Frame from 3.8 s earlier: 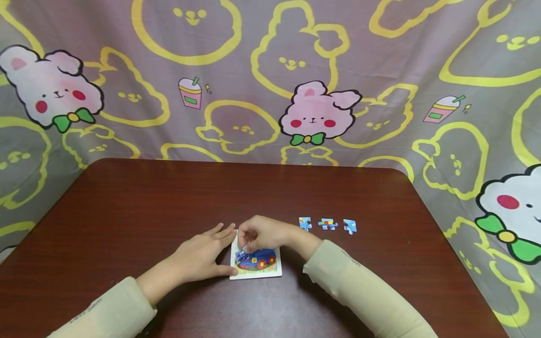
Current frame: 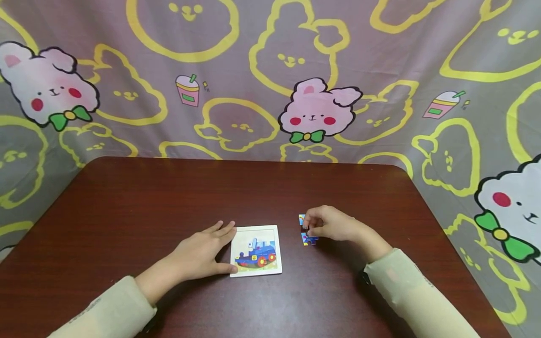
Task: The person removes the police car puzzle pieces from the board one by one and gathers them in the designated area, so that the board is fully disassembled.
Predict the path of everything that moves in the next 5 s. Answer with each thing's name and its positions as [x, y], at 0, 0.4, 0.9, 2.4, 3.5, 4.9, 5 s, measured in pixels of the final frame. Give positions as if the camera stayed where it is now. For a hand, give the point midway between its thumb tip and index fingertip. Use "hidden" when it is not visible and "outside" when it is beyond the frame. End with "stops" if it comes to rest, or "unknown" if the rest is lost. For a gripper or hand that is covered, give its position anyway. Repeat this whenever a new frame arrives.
blue puzzle piece with eye and yellow tab: [256, 250] [256, 250] [256, 250] [255, 249] [255, 248] [278, 240] [282, 239]
right hand: [306, 233] [274, 239] [255, 245] [254, 248] [252, 246] [274, 234] [278, 234]

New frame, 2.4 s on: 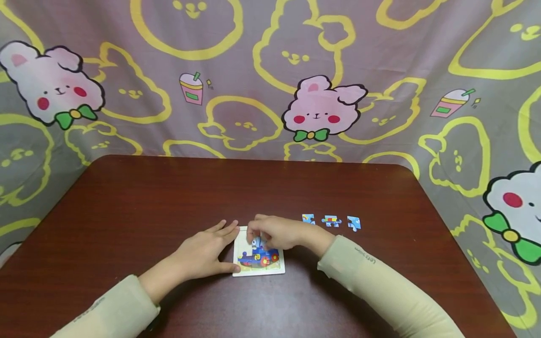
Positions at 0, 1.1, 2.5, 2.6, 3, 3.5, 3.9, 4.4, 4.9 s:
blue puzzle piece with eye and yellow tab: [258, 249] [257, 248] [280, 240] [285, 239] [301, 239] [319, 239] [332, 239] [337, 239] [337, 241]
right hand: [257, 247] [255, 246] [277, 234] [281, 234] [298, 234] [319, 232] [331, 231] [336, 232] [337, 229]

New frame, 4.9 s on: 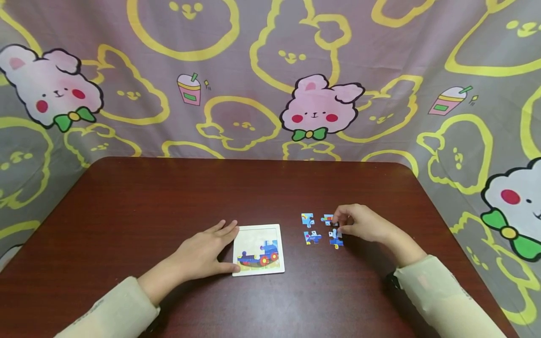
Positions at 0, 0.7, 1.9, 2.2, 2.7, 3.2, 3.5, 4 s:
right hand: [336, 228] [293, 234] [266, 252] stops

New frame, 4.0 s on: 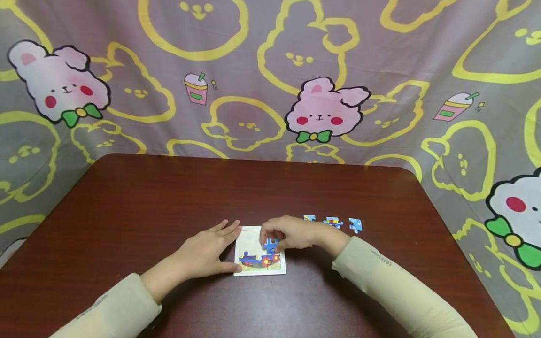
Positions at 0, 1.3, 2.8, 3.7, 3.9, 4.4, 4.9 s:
blue puzzle piece with rear windows: [270, 246] [278, 238] [338, 233] [363, 241] [362, 243] stops
right hand: [268, 250] [273, 237] [333, 231] [359, 239] [358, 240] [362, 240] [351, 232]

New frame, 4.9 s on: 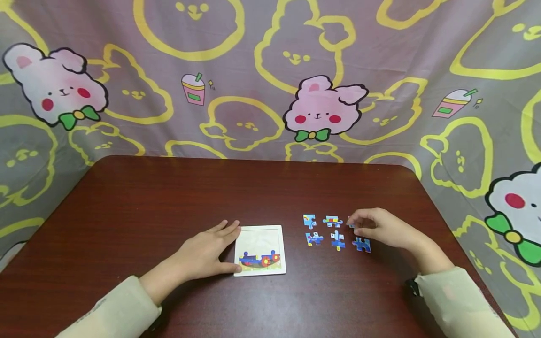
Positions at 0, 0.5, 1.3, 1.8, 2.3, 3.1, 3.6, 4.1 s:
right hand: [351, 231] [296, 233] [250, 256] [249, 259] [248, 260] [246, 257] [246, 258] [253, 255]

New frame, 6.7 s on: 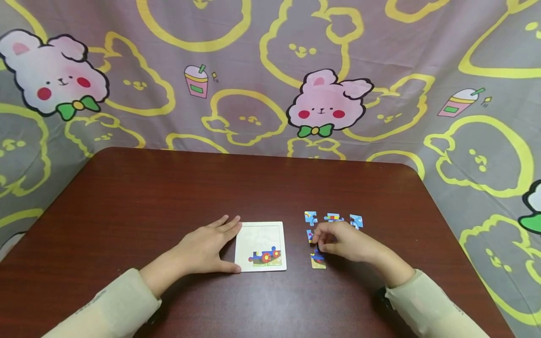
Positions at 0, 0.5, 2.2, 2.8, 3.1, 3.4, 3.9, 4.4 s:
right hand: [319, 248] [297, 247] [267, 259] [267, 256] [265, 256] [264, 257] [261, 258] [264, 254]

